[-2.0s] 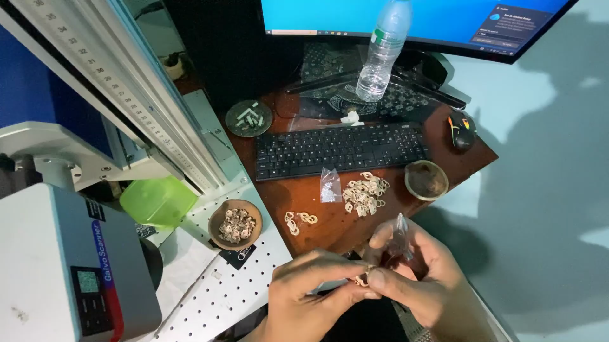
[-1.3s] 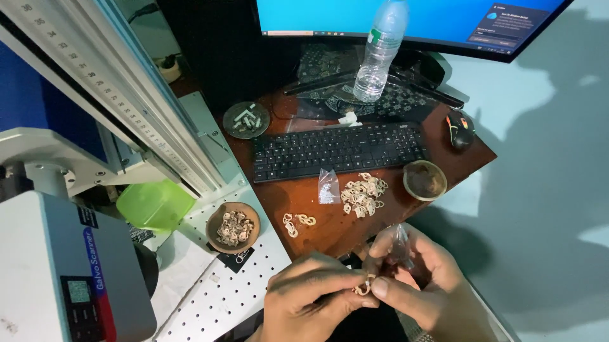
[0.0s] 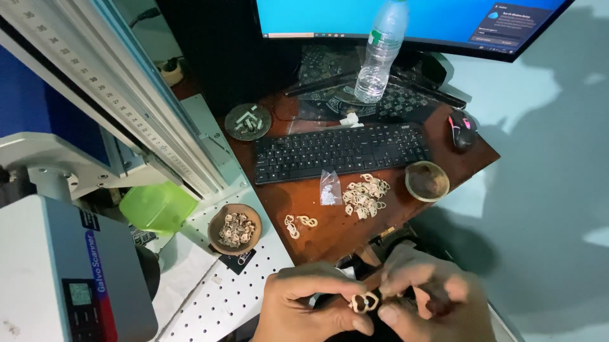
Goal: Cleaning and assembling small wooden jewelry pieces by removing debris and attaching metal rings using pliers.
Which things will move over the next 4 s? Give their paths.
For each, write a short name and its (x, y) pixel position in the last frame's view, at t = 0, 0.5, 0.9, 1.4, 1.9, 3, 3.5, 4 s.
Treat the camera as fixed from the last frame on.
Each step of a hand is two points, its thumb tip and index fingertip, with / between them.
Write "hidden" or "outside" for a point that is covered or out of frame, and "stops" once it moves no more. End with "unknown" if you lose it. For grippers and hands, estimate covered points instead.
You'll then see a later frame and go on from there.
red-handled needle-nose pliers: (430, 302) (432, 325) (432, 332) (428, 306) stops
small beige linked jewelry piece: (364, 302) (366, 316) (368, 319) (366, 309) (367, 308) (365, 312) (365, 316) (365, 310)
left hand: (367, 319)/(362, 283) (363, 327)/(367, 289) (363, 328)/(367, 294) (360, 330)/(362, 293) (366, 330)/(368, 300) (361, 329)/(365, 303) outside/(358, 303) outside/(361, 290)
right hand: (383, 304)/(384, 290) (379, 321)/(381, 315) (382, 324)/(385, 315) (424, 311)/(463, 319) (418, 303)/(455, 323) (420, 307)/(455, 316) (418, 310)/(459, 320) (430, 311)/(455, 312)

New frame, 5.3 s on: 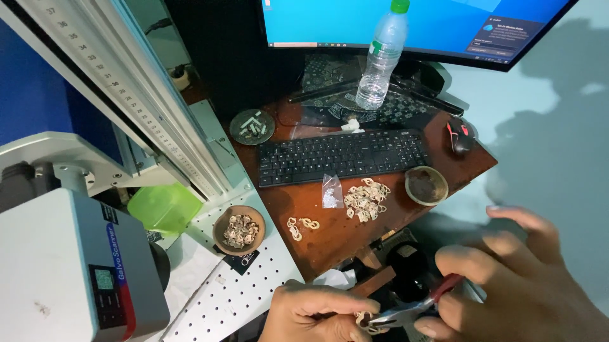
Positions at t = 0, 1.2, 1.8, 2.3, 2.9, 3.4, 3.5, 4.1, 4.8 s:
red-handled needle-nose pliers: (419, 309) (413, 315) (403, 338) (410, 301) (415, 312) (418, 317) (418, 317) (409, 304) (391, 278)
small beige linked jewelry piece: (366, 322) (364, 323) outside (356, 313) (354, 318) (361, 319) (361, 320) (353, 309) (351, 247)
left hand: (362, 322)/(374, 300) outside/(372, 306) outside/(374, 322) (357, 323)/(366, 306) (350, 328)/(355, 300) (353, 325)/(360, 305) (353, 326)/(359, 307) (360, 315)/(360, 293) (346, 252)/(349, 238)
right hand: (420, 312)/(464, 310) (422, 327)/(450, 318) (406, 322)/(442, 326) (418, 308)/(451, 295) (419, 300)/(442, 283) (424, 308)/(442, 286) (425, 303)/(445, 284) (418, 303)/(440, 308) (399, 300)/(389, 303)

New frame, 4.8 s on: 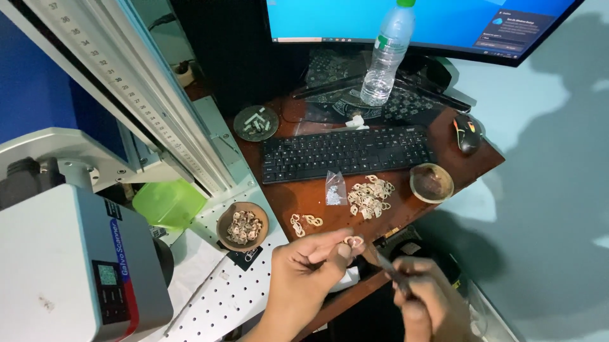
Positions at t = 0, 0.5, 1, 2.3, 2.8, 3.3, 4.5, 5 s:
red-handled needle-nose pliers: (394, 275) (384, 271) (377, 255) (388, 230) (369, 245) (371, 241) (356, 209) (326, 197)
small beige linked jewelry piece: (354, 243) (358, 244) (354, 240) hidden hidden hidden (321, 251) (310, 245)
left hand: (349, 249)/(352, 234) (352, 249)/(358, 236) (352, 247)/(359, 236) (297, 236)/(294, 220) (301, 229)/(295, 221) (311, 228)/(312, 214) (315, 255)/(318, 251) (306, 250)/(305, 245)
right hand: (402, 297)/(392, 300) (390, 278)/(375, 272) (393, 272)/(371, 267) (374, 238)/(386, 246) (357, 253)/(370, 261) (360, 253)/(365, 255) (348, 218)/(344, 217) (321, 201)/(326, 198)

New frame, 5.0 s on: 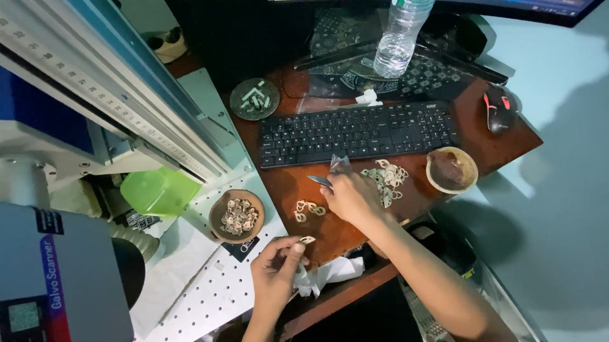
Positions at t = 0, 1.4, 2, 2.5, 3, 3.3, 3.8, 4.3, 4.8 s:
red-handled needle-nose pliers: (328, 184) (393, 293) (408, 317) hidden hidden hidden (402, 312) (380, 281) (380, 280)
small beige linked jewelry piece: (306, 240) (343, 275) (355, 290) (361, 301) (363, 305) (361, 306) (349, 304) (349, 313) (347, 301)
left hand: (302, 247)/(302, 241) (339, 287)/(336, 286) (357, 301)/(351, 301) (355, 312)/(363, 304) (348, 318)/(364, 301) (356, 311)/(365, 311) (347, 305)/(345, 298) (356, 326)/(343, 299) (347, 311)/(340, 292)
right hand: (323, 189)/(329, 186) (354, 277)/(353, 267) (359, 293)/(362, 287) (365, 300)/(366, 296) (363, 299)/(368, 301) (360, 297)/(366, 300) (352, 300)/(357, 295) (355, 300)/(353, 297) (361, 289)/(363, 294)

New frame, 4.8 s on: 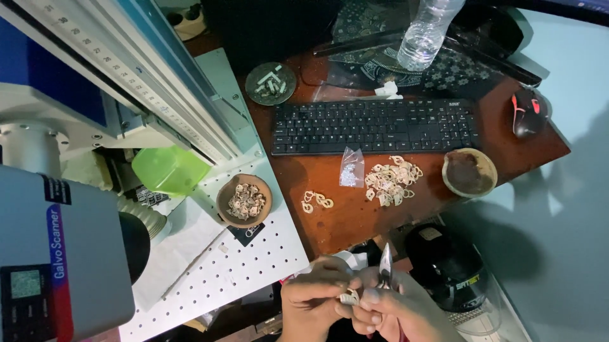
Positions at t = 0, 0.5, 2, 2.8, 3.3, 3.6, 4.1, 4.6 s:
red-handled needle-nose pliers: (384, 279) (388, 261) (415, 335) (423, 341) (425, 340) (440, 341) outside (405, 336)
small beige linked jewelry piece: (349, 297) (331, 306) outside outside outside outside outside outside
left hand: (348, 308)/(342, 288) (333, 307)/(325, 291) outside/(349, 326) outside/(351, 330) outside/(347, 333) outside outside outside
right hand: (364, 287)/(366, 291) (393, 270)/(375, 242) (429, 316)/(441, 295) (441, 337)/(438, 300) outside/(444, 300) outside/(441, 317) outside/(439, 321) (422, 335)/(427, 301)

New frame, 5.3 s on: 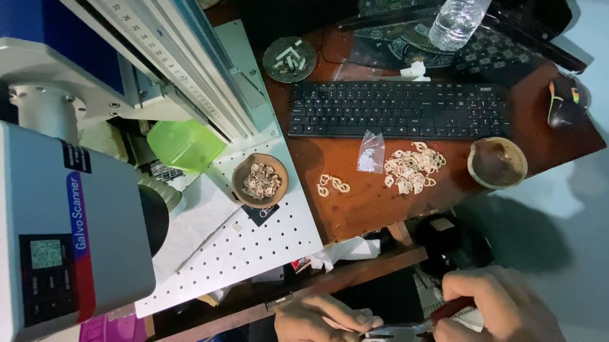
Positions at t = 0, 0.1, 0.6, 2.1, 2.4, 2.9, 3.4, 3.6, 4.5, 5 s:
red-handled needle-nose pliers: (422, 328) (421, 329) (417, 325) (419, 324) (403, 299) (379, 278) (386, 280) (384, 276) (380, 278) (420, 326)
small beige linked jewelry piece: (363, 336) (363, 338) (360, 335) (360, 332) (355, 289) (359, 253) (357, 257) (355, 255) (355, 255) (372, 295)
left hand: outside/(365, 336) outside/(366, 329) outside/(361, 328) (348, 339)/(352, 321) (355, 291)/(355, 280) (351, 259)/(353, 247) (351, 263)/(350, 252) (349, 259)/(350, 251) (352, 258)/(357, 256) (364, 290)/(367, 280)
right hand: (444, 325)/(444, 294) (441, 324)/(440, 290) (437, 320)/(442, 290) (420, 327)/(426, 335) (416, 306)/(402, 297) (393, 293)/(380, 287) (401, 291)/(380, 291) (398, 284)/(379, 289) (395, 286)/(380, 293) (376, 311)/(381, 284)

